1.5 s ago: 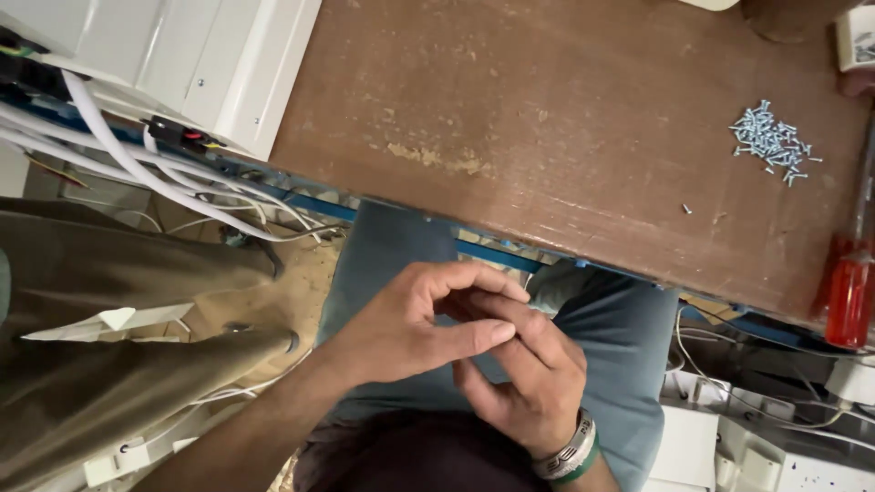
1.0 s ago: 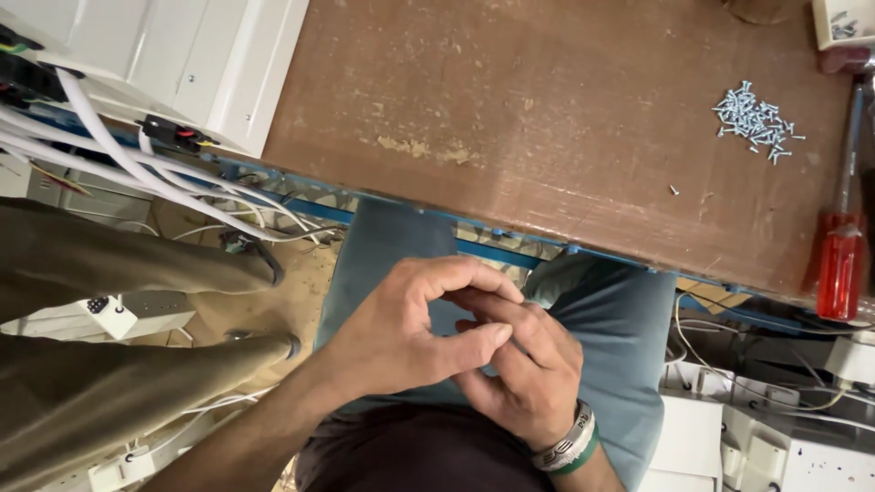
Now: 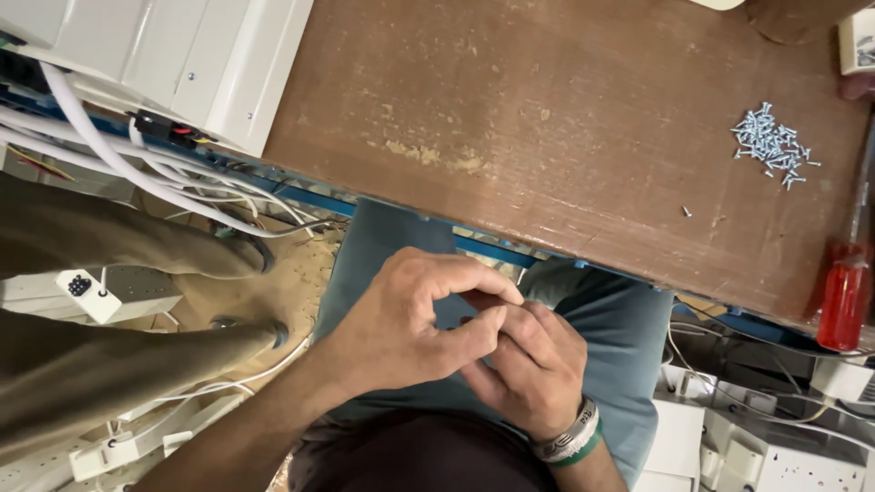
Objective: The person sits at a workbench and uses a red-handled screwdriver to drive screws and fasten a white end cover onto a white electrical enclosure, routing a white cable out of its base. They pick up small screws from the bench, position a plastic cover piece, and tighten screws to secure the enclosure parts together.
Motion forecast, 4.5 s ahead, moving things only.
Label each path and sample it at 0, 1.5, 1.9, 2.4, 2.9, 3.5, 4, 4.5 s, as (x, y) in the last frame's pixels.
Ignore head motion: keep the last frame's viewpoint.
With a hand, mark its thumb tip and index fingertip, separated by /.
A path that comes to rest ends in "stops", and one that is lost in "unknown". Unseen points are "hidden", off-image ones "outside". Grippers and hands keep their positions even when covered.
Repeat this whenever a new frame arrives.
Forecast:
left hand: (501, 316)/(508, 296) (499, 306)/(495, 302) (498, 309)/(498, 302) (496, 307)/(492, 301) (492, 307)/(492, 294) (489, 320)/(473, 308) (486, 294)/(475, 282) (487, 306)/(486, 291)
right hand: (460, 338)/(474, 330) (456, 375)/(482, 369) (460, 378)/(483, 370) (458, 378)/(484, 373) (457, 375)/(484, 363) (449, 371)/(487, 363) (450, 363)/(482, 350) (450, 368)/(484, 358)

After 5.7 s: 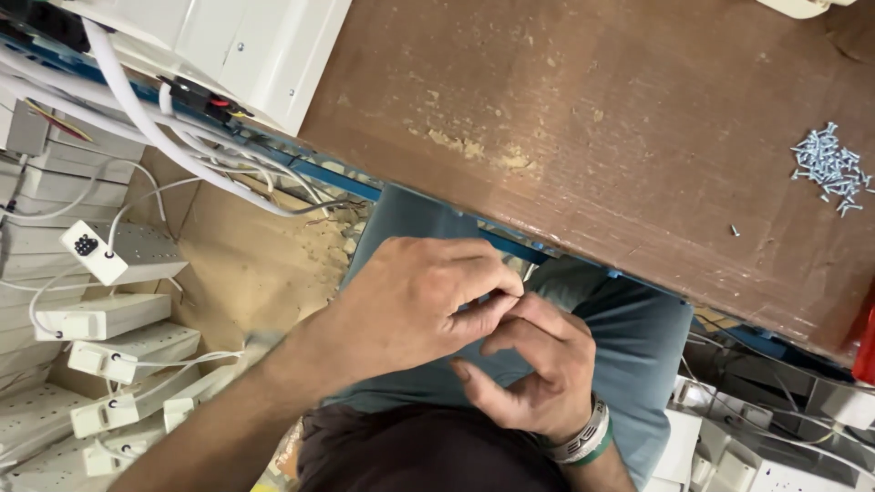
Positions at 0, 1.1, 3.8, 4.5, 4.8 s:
left hand: (505, 308)/(504, 295) (506, 293)/(514, 275) (73, 113)/outside outside (12, 45)/(6, 29)

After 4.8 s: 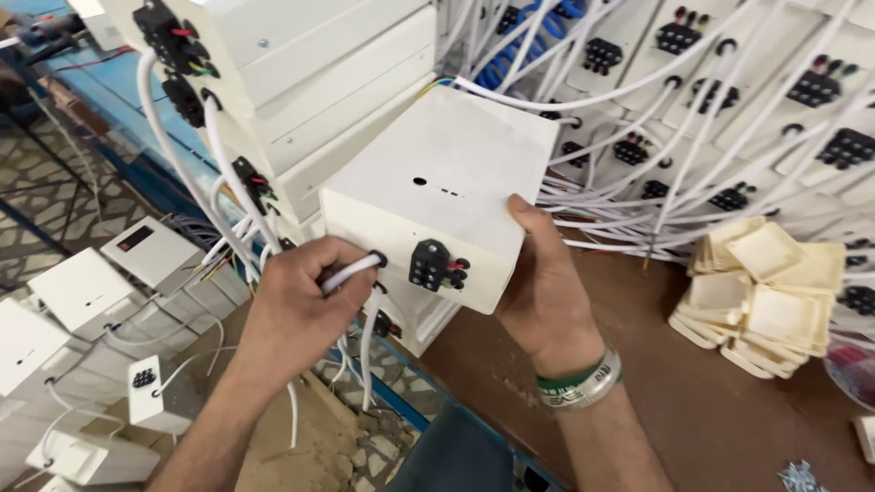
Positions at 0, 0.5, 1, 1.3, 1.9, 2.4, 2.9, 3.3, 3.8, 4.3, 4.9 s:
white electrical enclosure: (444, 191) (642, 284) (652, 363) (655, 350) (636, 341) (651, 357) (672, 365) (669, 373) (685, 382) stops
white power cable: (335, 280) (534, 418) (568, 460) (615, 447) (570, 425) outside (442, 467) outside outside outside outside
left hand: (371, 278)/(370, 271) (552, 410)/(551, 389) (566, 464)/(567, 451) (600, 453)/(598, 434) (555, 440)/(560, 420) outside (336, 436)/(339, 426) outside outside outside outside
right hand: (525, 200)/(486, 195) (737, 367)/(681, 318) (748, 438)/(699, 406) (722, 447)/(671, 397) (723, 430)/(672, 390) (642, 425)/(725, 371) (655, 411)/(723, 363) (656, 409)/(726, 367) (670, 420)/(741, 370) (668, 420)/(744, 370) (669, 421)/(737, 374)

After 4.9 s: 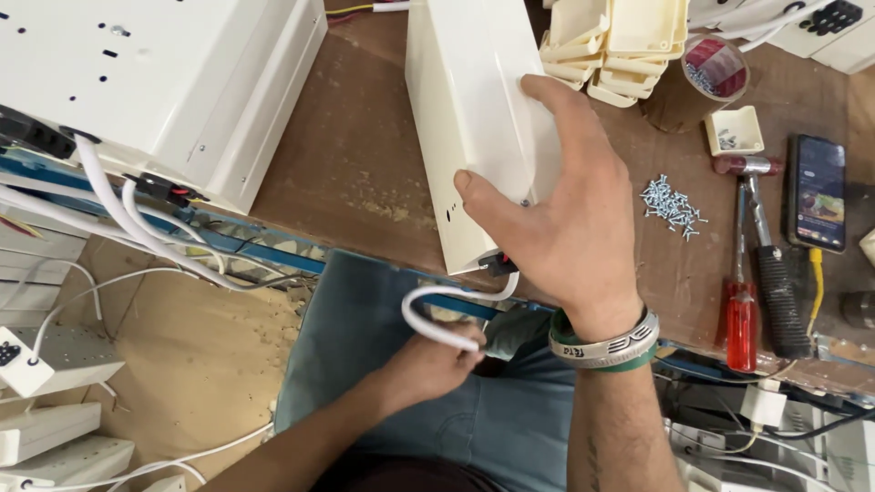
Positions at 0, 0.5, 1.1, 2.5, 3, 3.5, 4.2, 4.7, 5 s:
white electrical enclosure: (476, 130) (472, 133) (469, 126) (512, 123) stops
white power cable: (424, 325) (442, 321) (492, 300) (531, 309) stops
cream plastic end cover: outside outside outside outside outside outside (591, 331) (559, 376) (544, 367)
left hand: (482, 355)/(477, 345) (523, 317)/(522, 325) (531, 359)/(509, 351) (510, 387)/(516, 363) (433, 190)/(429, 185) (433, 184)/(429, 177) (474, 334)/(475, 322) (557, 404)/(549, 327) (558, 407)/(545, 326)
right hand: (466, 180)/(527, 86) (466, 185)/(524, 91) (464, 182)/(524, 88) (477, 291)/(548, 222) (620, 39)/(639, 24) outside (602, 349)/(626, 314) (580, 405)/(558, 365) (548, 410)/(530, 387)

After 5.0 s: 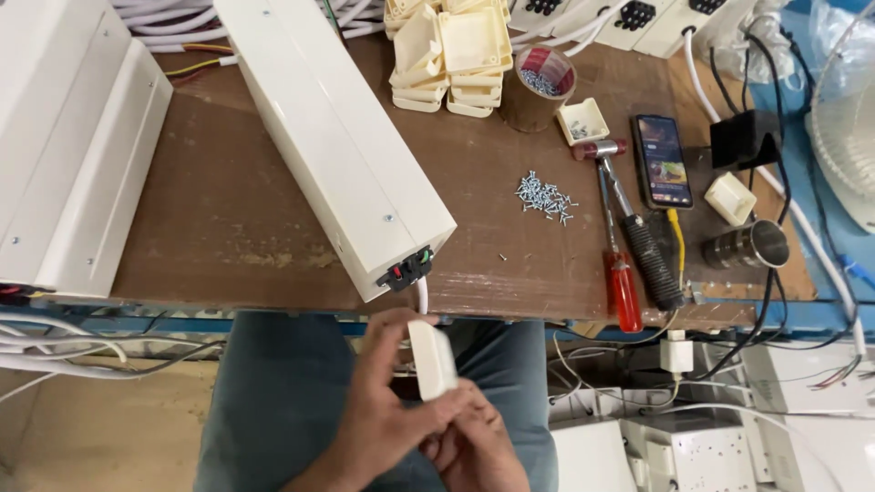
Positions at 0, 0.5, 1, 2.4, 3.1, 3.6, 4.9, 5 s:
cream plastic end cover: (432, 359) (444, 383) (445, 376) (442, 380) (439, 379) (409, 356) (400, 372) (398, 369)
red-handled screwdriver: (615, 254) (615, 254) (615, 254) (618, 239) (612, 295) (543, 367) (510, 263) (517, 262)
left hand: (459, 394)/(430, 321) (451, 385)/(462, 380) (457, 388)/(460, 383) (446, 367)/(466, 365) (437, 356)/(459, 360) (391, 326)/(442, 321) (416, 343)/(427, 349) (415, 343)/(426, 348)
right hand: (464, 402)/(447, 385) (536, 237)/(562, 211) (509, 236)/(539, 206) (581, 266)/(601, 252) (619, 317)/(596, 311) (508, 372)/(504, 378) (493, 273)/(507, 275) (497, 271)/(511, 271)

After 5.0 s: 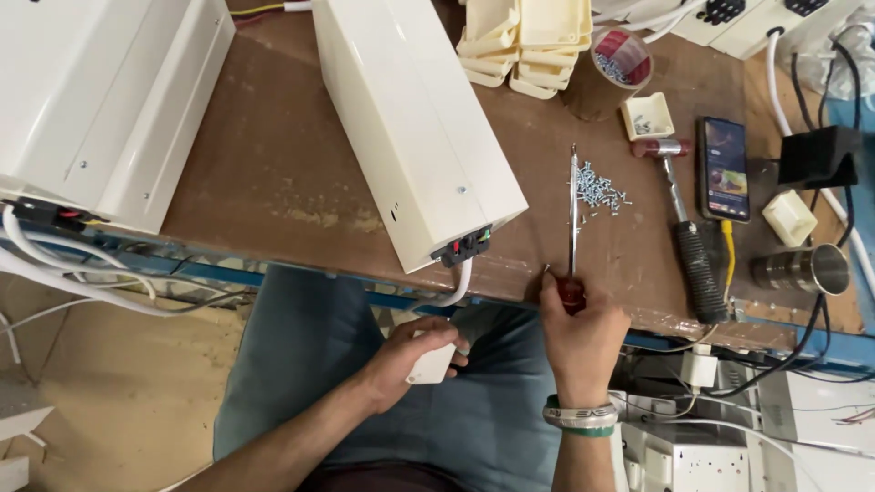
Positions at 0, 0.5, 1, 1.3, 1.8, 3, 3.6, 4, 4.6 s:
cream plastic end cover: (431, 359) (433, 362) (441, 366) (434, 372) (376, 324) (361, 311) (335, 306) (286, 292) (304, 288)
red-handled screwdriver: (571, 271) (554, 272) (518, 355) (506, 362) (418, 413) (438, 399) (443, 410) (437, 414) (432, 408)
small silver screw: (547, 268) (523, 305) (497, 345) (490, 348) (358, 296) (370, 275) (363, 266) (344, 275) (342, 283)
left hand: (448, 333)/(457, 340) (454, 335)/(462, 343) (477, 355)/(479, 332) (478, 363)/(479, 345) (367, 284)/(380, 287) (352, 266)/(367, 270) (293, 270)/(344, 257) (244, 237)/(319, 254) (287, 265)/(328, 255)
right hand: (547, 275)/(560, 277) (531, 279)/(543, 284) (499, 349)/(492, 368) (496, 356)/(487, 377) (424, 458)/(428, 409) (456, 428)/(454, 401) (467, 446)/(454, 411) (460, 450)/(450, 411) (453, 445)/(444, 405)

